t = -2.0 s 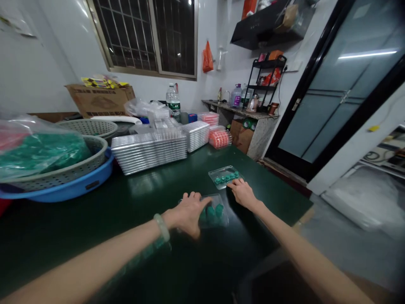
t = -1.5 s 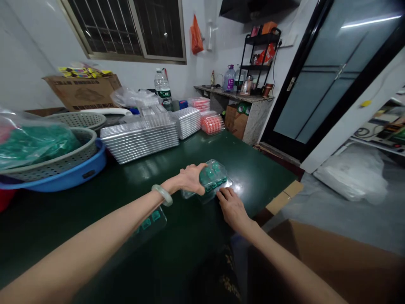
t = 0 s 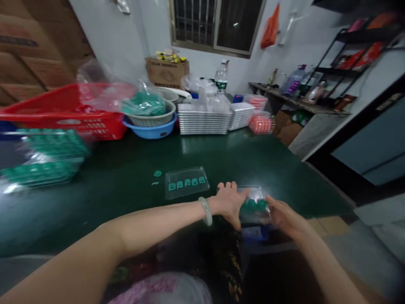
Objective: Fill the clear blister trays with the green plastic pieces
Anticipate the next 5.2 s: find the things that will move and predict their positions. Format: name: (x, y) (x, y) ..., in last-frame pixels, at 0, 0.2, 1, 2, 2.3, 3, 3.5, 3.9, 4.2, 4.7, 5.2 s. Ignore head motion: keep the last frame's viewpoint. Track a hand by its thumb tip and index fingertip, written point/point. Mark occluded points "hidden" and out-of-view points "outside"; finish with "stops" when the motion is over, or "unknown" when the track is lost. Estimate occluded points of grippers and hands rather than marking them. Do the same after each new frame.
clear blister tray with green pieces: (249, 205) (243, 210) (188, 183) (15, 183) (4, 173) (6, 172) (1, 171) (0, 173) (2, 172) (5, 170) (5, 170)
clear blister tray with green pieces: (251, 209) (244, 214) (187, 186) (3, 189) outside outside outside stops
clear blister tray with green pieces: (187, 182) (187, 182) (187, 182) (26, 192) (14, 183) (11, 183) (2, 182) outside stops
left hand: (239, 230)/(247, 191) (234, 242)/(242, 197) (180, 205)/(193, 173) outside/(33, 159) outside/(27, 148) outside/(13, 158) outside/(0, 154) outside outside outside outside
right hand: (265, 197)/(258, 200) (251, 204)/(249, 207) (194, 175)/(199, 179) (17, 176)/(35, 173) (12, 161)/(29, 162) (12, 161)/(43, 168) (36, 153)/(65, 160) (37, 146)/(39, 136) (36, 152)/(47, 146) (38, 152)/(47, 143) (28, 146)/(38, 145)

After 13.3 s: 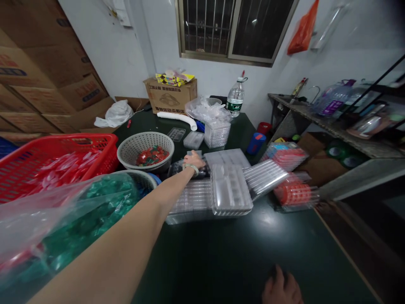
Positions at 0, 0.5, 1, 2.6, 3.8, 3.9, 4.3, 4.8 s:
stack of empty clear blister trays: (197, 167) (194, 177) (182, 214) outside hidden hidden outside hidden
stack of empty clear blister trays: hidden hidden (198, 215) outside outside outside (168, 223) (180, 225)
right hand: (274, 276)/(280, 264) (273, 278)/(277, 265) (274, 280)/(278, 269) outside outside outside (164, 242)/(170, 229) unknown

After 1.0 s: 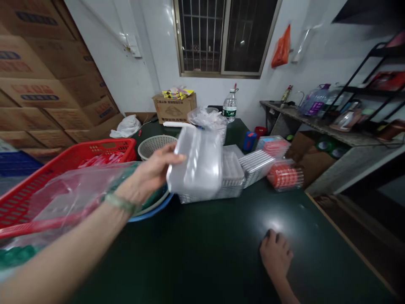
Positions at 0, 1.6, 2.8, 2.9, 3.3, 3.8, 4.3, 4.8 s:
stack of empty clear blister trays: (195, 162) outside outside outside outside outside outside outside
stack of empty clear blister trays: (204, 173) outside (208, 285) (209, 275) (186, 183) (194, 187) stops
left hand: (188, 161)/(187, 146) outside/(189, 290) outside outside outside outside unknown
right hand: (268, 239)/(272, 233) outside outside outside (184, 187)/(186, 184) unknown

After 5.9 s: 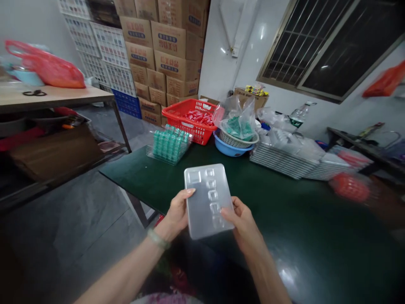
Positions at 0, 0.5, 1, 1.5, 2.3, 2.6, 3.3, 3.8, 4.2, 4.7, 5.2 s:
stack of empty clear blister trays: (208, 200) (202, 203) (204, 209) (205, 210) (142, 203) (174, 204) (176, 210) (178, 210) (176, 211) (176, 210) (159, 211)
left hand: (193, 190)/(204, 189) (206, 202)/(208, 200) (206, 208)/(214, 211) (207, 210)/(211, 211) (141, 206)/(147, 202) (179, 208)/(182, 203) (183, 211)/(186, 221) (181, 209)/(186, 215) (179, 209)/(185, 221) (177, 206)/(181, 229) (159, 207)/(164, 206)
right hand: (223, 210)/(222, 206) (205, 228)/(207, 224) (207, 228)/(205, 233) (207, 228)/(206, 234) (191, 190)/(192, 190) (170, 230)/(174, 233) (177, 223)/(179, 236) (178, 221)/(182, 233) (177, 220)/(181, 234) (176, 220)/(179, 233) (192, 211)/(192, 217)

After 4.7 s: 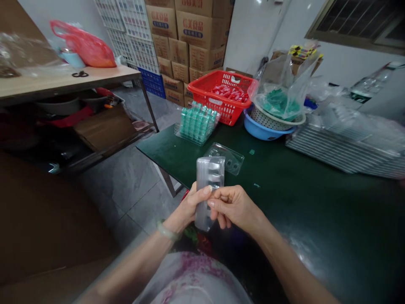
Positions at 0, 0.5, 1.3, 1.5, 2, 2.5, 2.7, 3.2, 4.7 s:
stack of empty clear blister trays: (209, 191) (192, 190) (166, 188) (176, 187) (195, 192) (196, 192) (184, 187) (143, 185) (209, 193)
empty clear blister tray: hidden (218, 179) (216, 154) (220, 152) stops
empty clear blister tray: hidden hidden hidden hidden hidden hidden (203, 176) (205, 167) (216, 169)
left hand: (211, 187)/(214, 210) (193, 186)/(197, 185) (164, 188)/(166, 185) (178, 183)/(182, 179) (198, 189)/(205, 198) (206, 189)/(206, 190) (187, 182)/(190, 178) (144, 187)/(151, 183) (222, 193)/(217, 178)
right hand: (209, 201)/(213, 213) (229, 195)/(229, 202) (222, 165)/(218, 165) (211, 163)/(213, 163) (196, 203)/(199, 211) (201, 200)/(203, 209) (214, 192)/(216, 200) (204, 181)/(204, 184) (217, 205)/(221, 219)

